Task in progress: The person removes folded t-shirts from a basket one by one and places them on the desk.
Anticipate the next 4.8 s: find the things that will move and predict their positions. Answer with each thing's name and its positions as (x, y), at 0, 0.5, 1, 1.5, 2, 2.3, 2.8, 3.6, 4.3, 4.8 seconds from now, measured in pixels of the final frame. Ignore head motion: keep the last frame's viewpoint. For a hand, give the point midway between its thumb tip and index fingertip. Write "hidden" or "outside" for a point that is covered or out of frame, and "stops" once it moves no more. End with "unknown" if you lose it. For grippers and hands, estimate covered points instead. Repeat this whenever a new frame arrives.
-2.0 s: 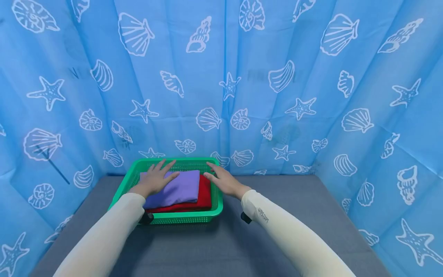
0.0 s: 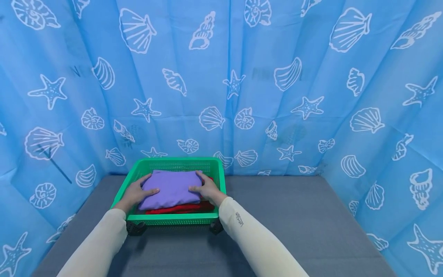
folded purple t-shirt: (172, 189) (172, 188) (171, 187) (171, 187) (171, 185) (171, 183) (172, 181) (188, 175) (204, 174) (217, 175)
left hand: (159, 182) (158, 181) (156, 181) (155, 180) (155, 177) (155, 176) (156, 173) (171, 168) (186, 165) (199, 166)
right hand: (197, 180) (196, 181) (196, 181) (196, 180) (196, 179) (197, 177) (198, 175) (214, 167) (229, 168) (241, 169)

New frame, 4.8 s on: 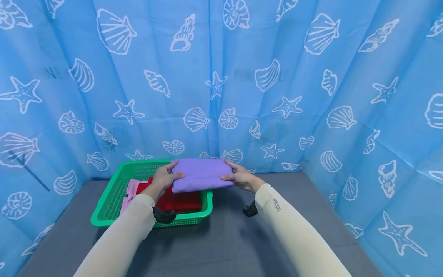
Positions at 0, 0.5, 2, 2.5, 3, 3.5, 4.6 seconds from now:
folded purple t-shirt: (203, 175) (210, 175) (234, 173) (243, 173) (248, 177) (253, 181) (253, 186)
left hand: (184, 167) (192, 168) (216, 165) (225, 166) (230, 170) (237, 178) (239, 187)
right hand: (227, 168) (234, 169) (256, 169) (265, 169) (270, 170) (276, 176) (279, 184)

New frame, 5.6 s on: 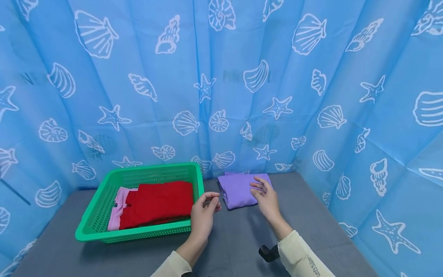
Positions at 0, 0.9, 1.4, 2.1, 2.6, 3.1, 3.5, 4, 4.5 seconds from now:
left hand: (222, 197) (172, 195) (157, 193) (141, 196) (139, 197) (139, 200) stops
right hand: (257, 184) (230, 188) (201, 186) (183, 189) (184, 188) (185, 194) (184, 198) (185, 195) (185, 194)

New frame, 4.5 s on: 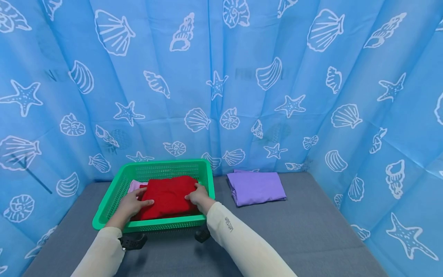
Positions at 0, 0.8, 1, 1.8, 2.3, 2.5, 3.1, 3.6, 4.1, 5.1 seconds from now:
folded red t-shirt: (167, 196) (167, 195) (167, 196) (167, 196) (166, 195) (166, 195) (164, 192) (164, 188) (169, 187) (192, 191)
left hand: (152, 197) (153, 196) (152, 196) (150, 196) (151, 193) (151, 192) (147, 189) (144, 184) (148, 184) (171, 187)
right hand: (195, 190) (192, 187) (193, 187) (193, 186) (193, 186) (193, 185) (193, 183) (195, 177) (201, 175) (225, 180)

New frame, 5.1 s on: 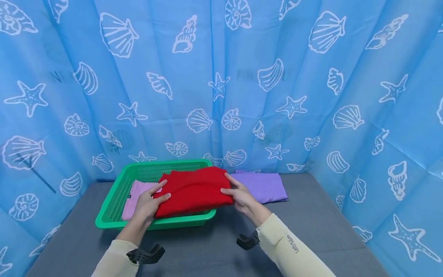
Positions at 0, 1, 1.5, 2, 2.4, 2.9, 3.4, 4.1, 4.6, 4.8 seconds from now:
folded red t-shirt: (194, 191) (217, 196) (229, 199) (245, 205) (256, 209) (266, 213) (275, 217) (287, 221) (294, 222) (296, 222)
left hand: (173, 187) (193, 192) (206, 195) (222, 203) (233, 206) (244, 212) (253, 215) (265, 220) (272, 220) (274, 219)
right hand: (227, 180) (249, 187) (262, 189) (277, 195) (286, 196) (295, 200) (304, 205) (315, 211) (320, 210) (323, 211)

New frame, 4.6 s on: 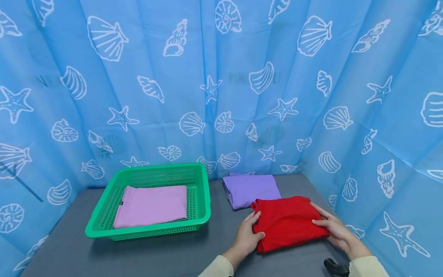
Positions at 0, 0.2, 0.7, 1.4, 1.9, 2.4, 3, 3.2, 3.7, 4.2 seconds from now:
folded red t-shirt: (289, 223) (291, 223) (295, 222) (301, 221) (305, 220) stops
left hand: (267, 222) (269, 221) (273, 220) (280, 220) (284, 220) (286, 220) (278, 223) (270, 218) (237, 204) (192, 194)
right hand: (314, 210) (317, 211) (323, 211) (330, 211) (334, 211) (338, 212) (338, 208) (325, 204) (291, 195) (249, 191)

